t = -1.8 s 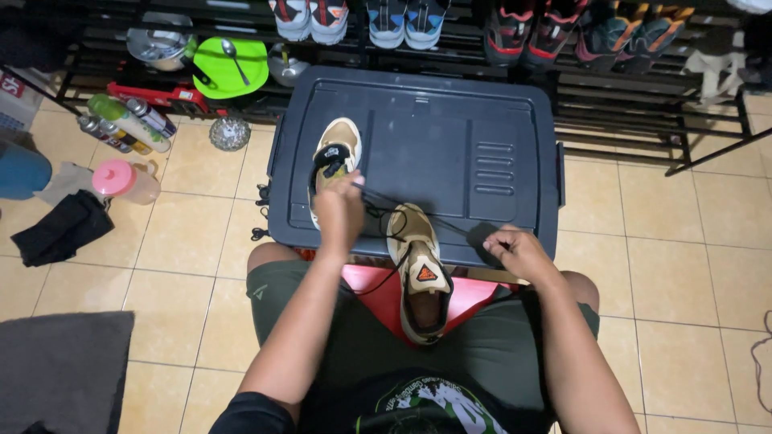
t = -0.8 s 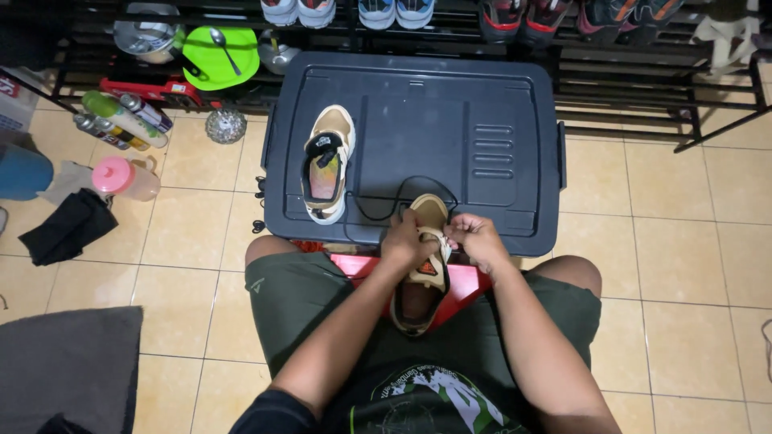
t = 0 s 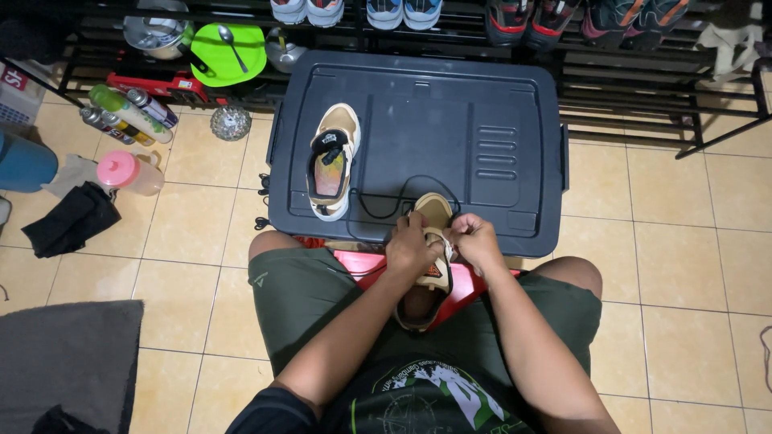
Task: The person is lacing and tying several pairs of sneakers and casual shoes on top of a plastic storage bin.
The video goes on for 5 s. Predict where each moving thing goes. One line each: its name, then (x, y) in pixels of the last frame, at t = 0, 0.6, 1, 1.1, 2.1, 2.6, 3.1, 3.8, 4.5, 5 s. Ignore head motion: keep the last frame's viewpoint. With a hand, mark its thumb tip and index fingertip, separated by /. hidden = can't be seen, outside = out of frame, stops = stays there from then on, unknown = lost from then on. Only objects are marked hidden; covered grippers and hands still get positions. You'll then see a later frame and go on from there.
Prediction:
left hand: (441, 245)/(425, 228) (444, 240)/(425, 228) (440, 246)/(424, 227) (439, 244)/(424, 226) (432, 240)/(426, 227) (432, 239)/(427, 230) (432, 239)/(425, 230) (431, 241)/(424, 230) (434, 240)/(425, 230) (439, 245)/(436, 241)
right hand: (447, 233)/(450, 229) (442, 240)/(445, 234) (443, 254)/(445, 234) (444, 252)/(444, 235) (446, 246)/(440, 234) (449, 248)/(443, 236) (444, 251)/(445, 233) (449, 236)/(445, 234) (445, 255)/(442, 237) (445, 248)/(445, 244)

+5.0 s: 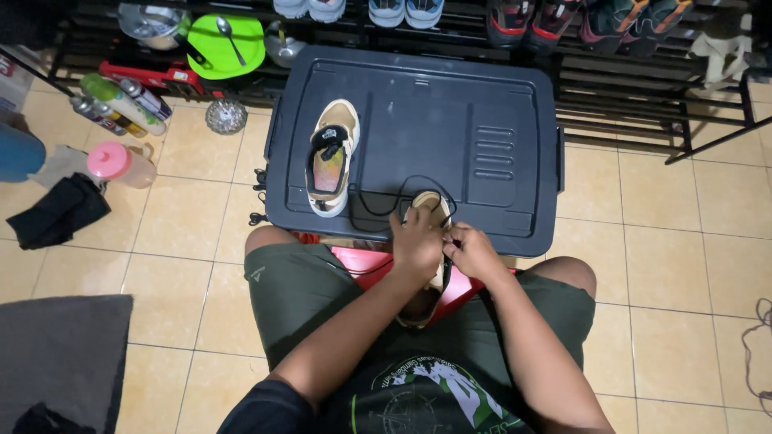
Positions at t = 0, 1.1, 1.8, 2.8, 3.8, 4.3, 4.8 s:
black shoelace: (415, 195) (423, 217) (409, 226) (417, 223) (414, 218) (424, 231) (413, 236)
left hand: (439, 243)/(435, 239) (427, 239)/(423, 242) (394, 259)/(403, 243) (453, 249)/(450, 237) (462, 258)/(462, 249) (422, 286)/(441, 237) (438, 298)/(451, 279)
right hand: (444, 246)/(444, 243) (433, 250)/(430, 245) (459, 306)/(454, 298) (445, 262)/(448, 258) (443, 260)/(437, 250) (420, 315)/(415, 320) (428, 362)/(422, 370)

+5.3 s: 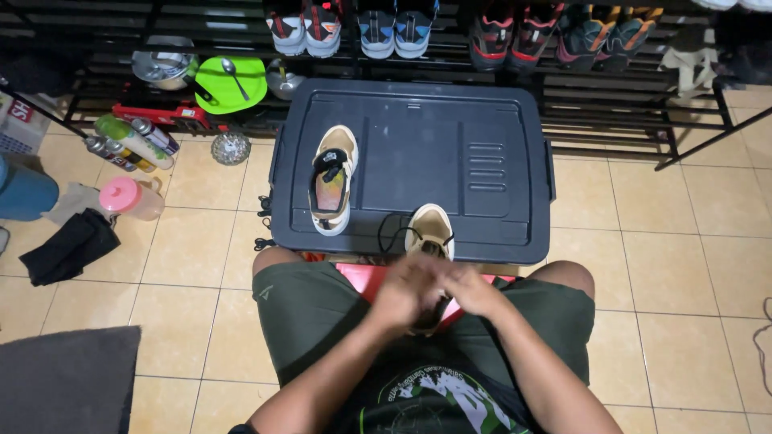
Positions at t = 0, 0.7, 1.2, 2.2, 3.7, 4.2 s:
black shoelace: (408, 242) (408, 255) (419, 275) (420, 264) (408, 236) (423, 270)
left hand: (427, 262)/(445, 273) (405, 212)/(396, 210) (405, 223)/(399, 260) (428, 215)/(431, 212) (412, 205)/(423, 214) (433, 233)/(439, 231)
right hand: (435, 275)/(429, 291) (416, 293)/(416, 304) (416, 326)/(414, 332) (411, 321)/(410, 330) (424, 287)/(432, 302) (408, 334)/(413, 347)

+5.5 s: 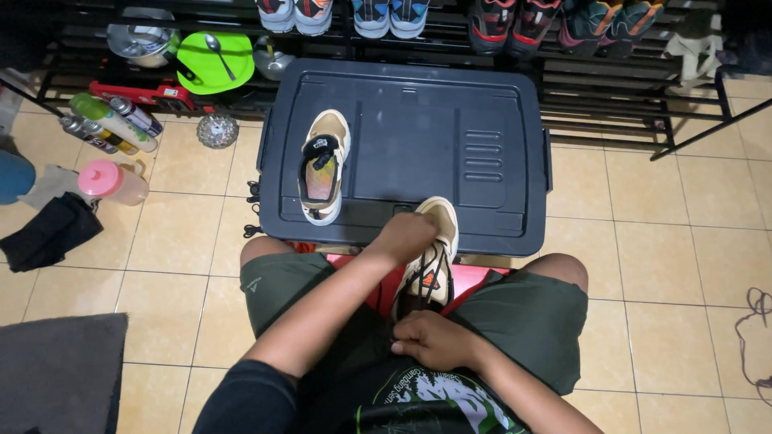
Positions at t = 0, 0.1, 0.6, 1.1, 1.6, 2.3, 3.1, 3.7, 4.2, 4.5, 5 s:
tan sneaker with orange triangle logo: (428, 264) (428, 264) (420, 260) (430, 266) (447, 268) stops
black shoelace: (423, 271) (423, 271) (420, 263) (423, 274) (426, 265) (445, 282) (462, 300) (453, 270) (461, 277) (464, 278) (484, 292)
left hand: (418, 233)/(422, 241) (422, 233)/(425, 241) (404, 230)/(409, 227) (414, 249)/(425, 244) (439, 250)/(440, 251) (437, 263)/(430, 271) (487, 308)/(509, 299) (405, 253)/(411, 247) (442, 277)/(442, 239) (449, 263)/(451, 261) (482, 318)/(490, 282)
right hand: (390, 346)/(418, 348) (390, 343)/(420, 343) (408, 313)/(431, 322) (403, 339)/(422, 351) (397, 341)/(424, 343) (454, 359)/(463, 357) (487, 337)/(485, 344) (524, 288)/(517, 293) (497, 294)/(490, 289) (509, 290)/(503, 258) (520, 297)/(514, 275)

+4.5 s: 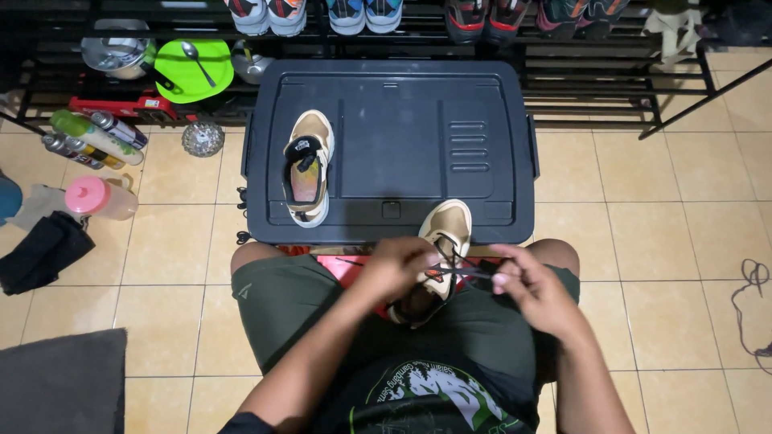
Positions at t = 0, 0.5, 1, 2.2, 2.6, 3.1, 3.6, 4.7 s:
black shoelace: (454, 270) (474, 283) (442, 244) (443, 237) (447, 237) (447, 240) (456, 238) (443, 238)
left hand: (438, 256)/(440, 254) (474, 309)/(481, 272) (336, 212)/(346, 219) (454, 274)/(454, 252) (450, 274)/(450, 250) (468, 284)/(457, 254) (453, 251)/(451, 251) (450, 257)/(443, 248)
right hand: (499, 279)/(492, 248) (509, 286)/(503, 264) (657, 264)/(668, 254) (462, 253)/(457, 253) (467, 253)/(463, 250) (463, 251)/(457, 246) (463, 254)/(464, 253) (454, 256)/(456, 254)

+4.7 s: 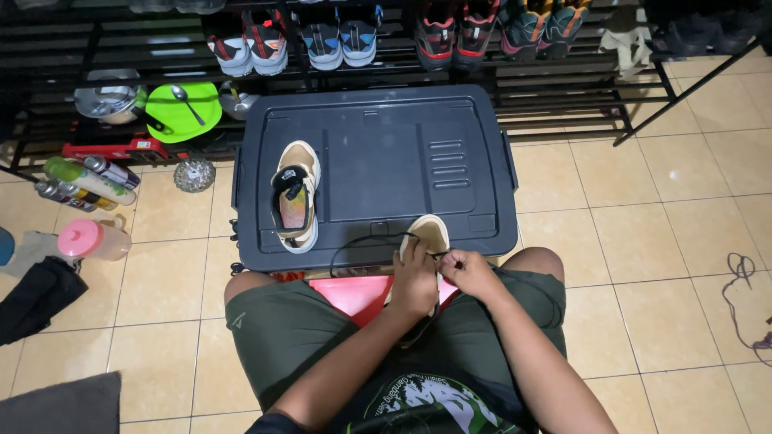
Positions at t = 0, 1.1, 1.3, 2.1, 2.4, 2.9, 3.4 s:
tan sneaker with orange triangle logo: (419, 277) (401, 277) stops
black shoelace: (428, 253) (378, 263) (375, 258) (403, 248) (406, 249) (392, 250) (391, 252)
left hand: (436, 272)/(429, 263) (221, 336)/(224, 321) (243, 334)/(239, 324) (406, 263)/(400, 262) (406, 273)/(402, 270) (416, 347)/(409, 345) (415, 334)/(417, 338)
right hand: (441, 270)/(443, 268) (419, 262)/(422, 261) (419, 259)/(422, 256) (425, 248)/(423, 247) (432, 249)/(428, 252) (430, 248)/(429, 247) (423, 259)/(422, 255)

